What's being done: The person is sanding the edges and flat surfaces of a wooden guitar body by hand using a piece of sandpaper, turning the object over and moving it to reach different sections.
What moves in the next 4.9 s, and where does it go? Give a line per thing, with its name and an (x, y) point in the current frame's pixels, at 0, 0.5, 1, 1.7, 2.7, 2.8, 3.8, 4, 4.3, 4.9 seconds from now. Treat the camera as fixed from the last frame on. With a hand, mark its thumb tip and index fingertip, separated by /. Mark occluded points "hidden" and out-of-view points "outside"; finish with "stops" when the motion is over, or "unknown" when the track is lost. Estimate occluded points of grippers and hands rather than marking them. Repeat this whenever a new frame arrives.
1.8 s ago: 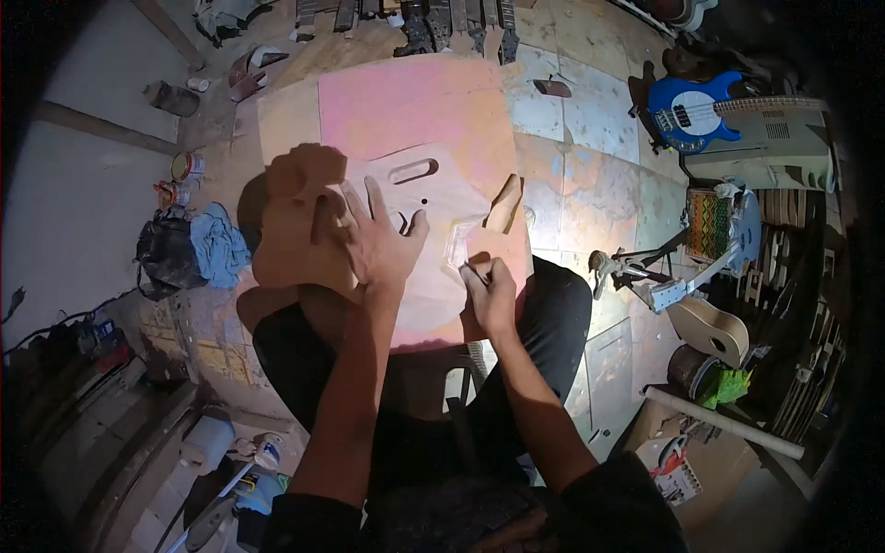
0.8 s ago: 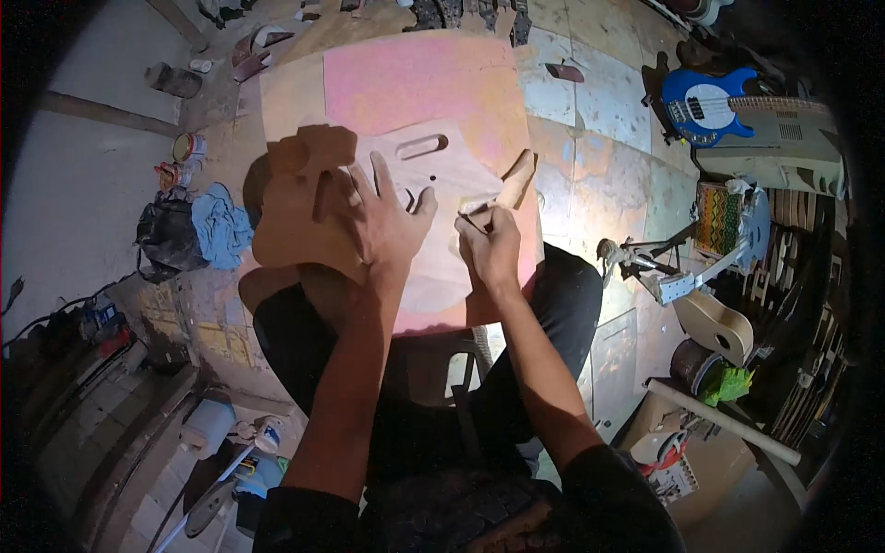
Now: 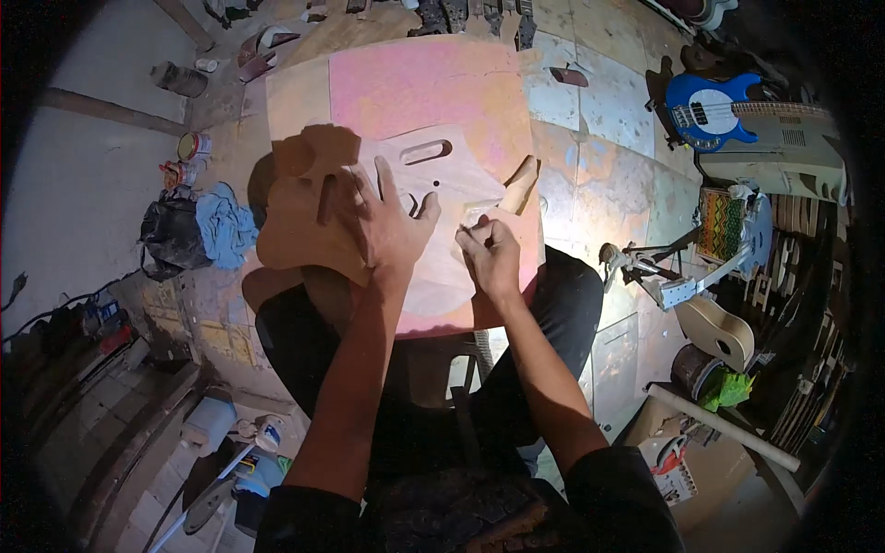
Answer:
small folded piece of sandpaper: (470, 229) (469, 218) (497, 231) (485, 246) (483, 240) (484, 239) (461, 244) (453, 244) (462, 250) (455, 252)
left hand: (428, 197)/(378, 157) (425, 197)/(377, 159) (434, 204)/(401, 168) (464, 297)/(456, 254) (474, 283)/(444, 240) (474, 280)/(442, 239) (457, 260)/(444, 239) (444, 253)/(432, 239) (462, 257)/(460, 235) (453, 245)/(458, 235)
right hand: (458, 235)/(475, 239) (458, 226)/(470, 233) (493, 232)/(503, 238) (492, 243)/(494, 247) (489, 235)/(490, 237) (489, 234)/(490, 237) (474, 251)/(465, 250) (472, 249)/(470, 249) (469, 255)/(469, 258) (463, 262)/(464, 248)

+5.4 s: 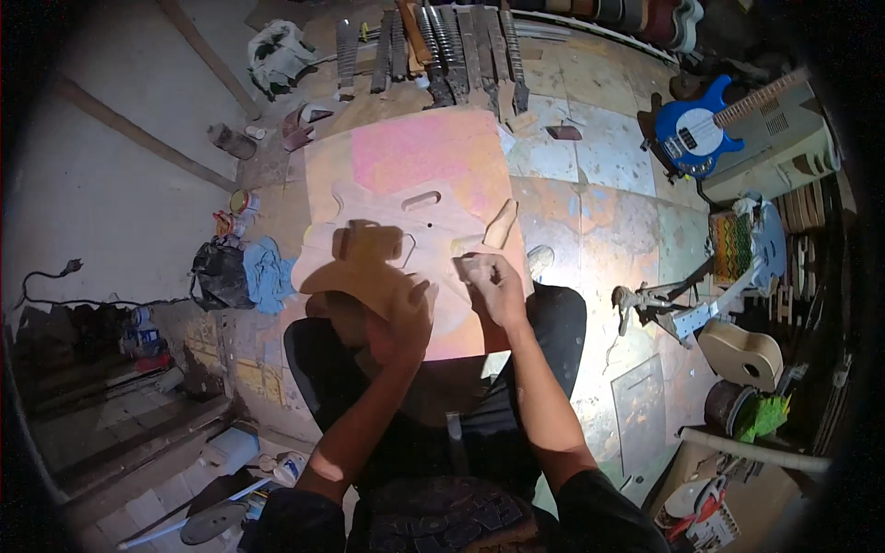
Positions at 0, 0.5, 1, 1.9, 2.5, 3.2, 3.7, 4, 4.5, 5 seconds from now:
unfinished wooden guitar body: (390, 256) (376, 261) (367, 273) (401, 250) (400, 246) (396, 241) (375, 259) (395, 249) (395, 238) (396, 231)
small folded piece of sandpaper: (467, 263) (457, 231) (460, 314) (469, 335) (468, 332) (462, 337) (479, 318) (449, 250) (419, 227) (429, 229)
left hand: (424, 291)/(403, 285) (380, 285)/(368, 287) (348, 267)/(334, 254) (395, 198)/(367, 185) (382, 206)/(362, 189) (378, 185)/(345, 168) (399, 263)/(381, 215) (419, 283)/(386, 226) (432, 300)/(397, 239) (443, 298)/(408, 233)
right hand: (470, 268)/(471, 262) (471, 231)/(470, 227) (466, 315)/(462, 319) (469, 330)/(462, 334) (468, 332)/(460, 333) (460, 339)/(454, 341) (486, 316)/(478, 314) (448, 243)/(448, 247) (413, 217)/(430, 212) (425, 223)/(443, 216)

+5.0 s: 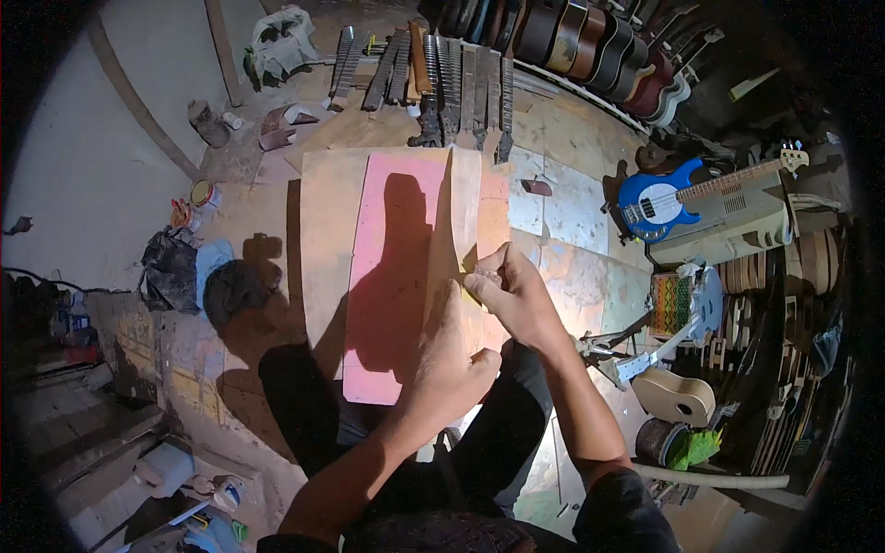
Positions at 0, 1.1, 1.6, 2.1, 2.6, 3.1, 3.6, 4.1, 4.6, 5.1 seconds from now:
unfinished wooden guitar body: (463, 283) (450, 295) (432, 295) (425, 296) (433, 298) stops
small folded piece of sandpaper: (469, 279) (497, 357) (438, 375) (431, 379) (440, 374) (438, 365) (433, 361) (433, 358) (438, 358) (434, 369)
left hand: (479, 347)/(447, 279) (475, 288)/(453, 232) (437, 272)/(421, 217) (430, 278)/(423, 219) (452, 279)/(436, 226) (452, 278)/(435, 226) (437, 281)/(422, 231) (445, 278)/(428, 228) (459, 276)/(440, 226) (453, 278)/(432, 226)
right hand: (468, 273)/(482, 270) (493, 354)/(484, 355) (435, 377)/(439, 376) (425, 377)/(432, 383) (437, 372)/(441, 383) (434, 369)/(441, 379) (432, 364)/(438, 376) (432, 363)/(438, 372) (434, 364)/(438, 370) (428, 372)/(436, 379)

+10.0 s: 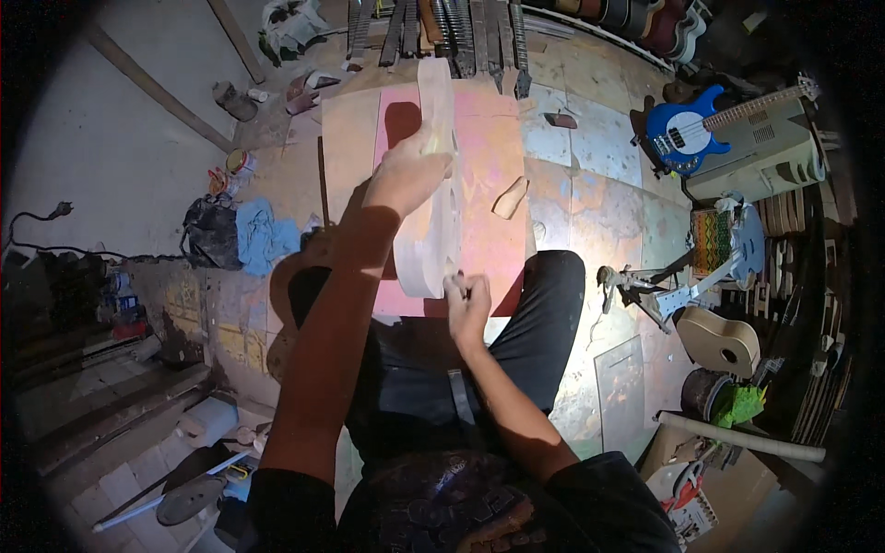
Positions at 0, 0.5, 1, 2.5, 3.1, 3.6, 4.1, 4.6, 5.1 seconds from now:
small folded piece of sandpaper: (454, 279) (454, 283) (449, 282) (462, 274) (456, 271) (455, 265) (486, 281) (467, 272) (443, 269)
right hand: (448, 279)/(456, 286) (449, 275)/(458, 283) (451, 306)/(455, 279) (461, 287)/(463, 271) (449, 271)/(458, 275) (447, 268)/(456, 272) (474, 271)/(478, 278) (471, 265)/(474, 275) (446, 303)/(445, 266)

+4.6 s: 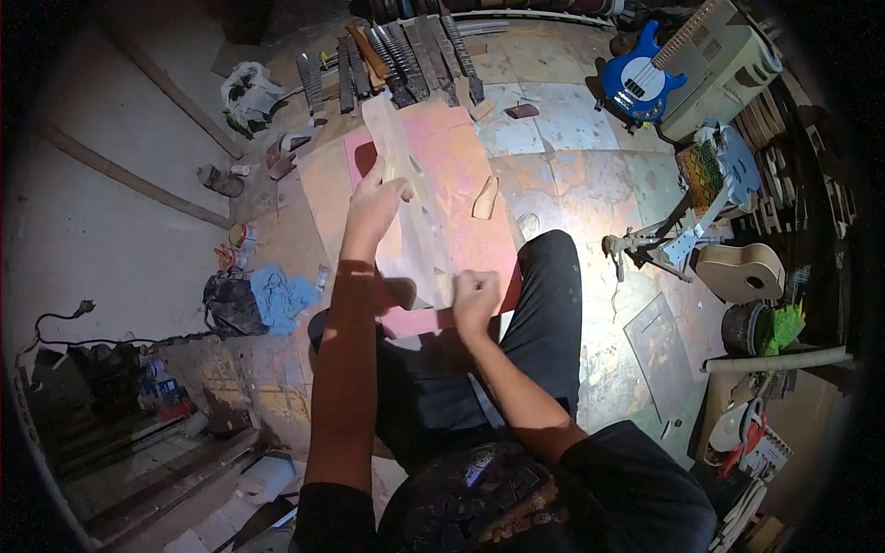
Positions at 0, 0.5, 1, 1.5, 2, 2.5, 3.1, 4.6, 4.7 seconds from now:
small folded piece of sandpaper: (463, 278) (437, 281) (447, 289) (457, 297) (454, 278) (456, 276) (452, 298) (455, 286) (460, 292)
left hand: (405, 189)/(386, 166) (391, 188)/(374, 152) (398, 184)/(382, 144) (397, 185)/(380, 143) (401, 188)/(378, 158) (394, 190)/(379, 163) stops
right hand: (465, 271)/(471, 279) (449, 311)/(438, 278) (459, 310)/(442, 281) (457, 309)/(451, 292) (448, 282)/(456, 281) (450, 285)/(458, 286) stops

